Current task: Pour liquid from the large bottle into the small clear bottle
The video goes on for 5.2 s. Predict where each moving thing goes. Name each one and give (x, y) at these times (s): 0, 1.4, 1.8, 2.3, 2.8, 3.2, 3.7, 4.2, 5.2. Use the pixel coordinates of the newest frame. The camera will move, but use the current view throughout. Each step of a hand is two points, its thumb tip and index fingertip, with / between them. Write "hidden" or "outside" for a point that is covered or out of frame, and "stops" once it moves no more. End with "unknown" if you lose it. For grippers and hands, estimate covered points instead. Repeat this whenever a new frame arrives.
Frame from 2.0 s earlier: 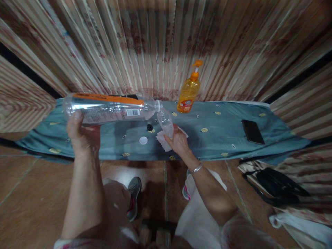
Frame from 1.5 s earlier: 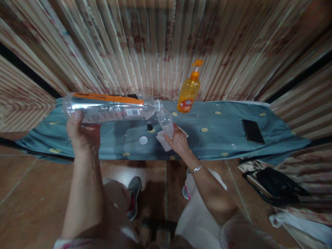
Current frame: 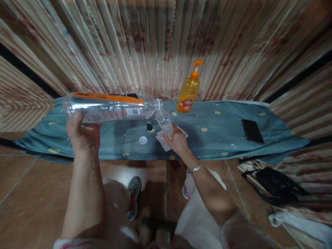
left hand: (85, 112)/(87, 101) (80, 113)/(87, 110) (80, 114)/(87, 108) (82, 113)/(85, 105) (82, 113)/(86, 107) (81, 113)/(84, 107) (83, 114)/(84, 106) (82, 113)/(81, 102) (80, 114)/(85, 107)

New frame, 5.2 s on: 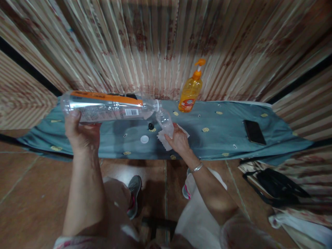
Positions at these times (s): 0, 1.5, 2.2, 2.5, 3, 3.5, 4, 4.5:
left hand: (82, 112)/(86, 105) (83, 112)/(80, 97) (82, 112)/(76, 95) (82, 112)/(76, 95) (82, 112)/(77, 96) (81, 113)/(82, 104) (81, 112)/(82, 107) (81, 113)/(84, 108)

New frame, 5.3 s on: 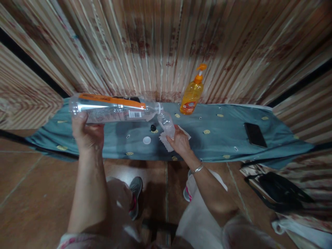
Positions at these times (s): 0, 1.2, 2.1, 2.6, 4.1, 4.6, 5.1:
left hand: (89, 113)/(85, 101) (87, 117)/(87, 113) (86, 116)/(83, 111) (86, 116)/(85, 112) (86, 116)/(83, 109) (85, 116)/(81, 107) (88, 118)/(87, 108)

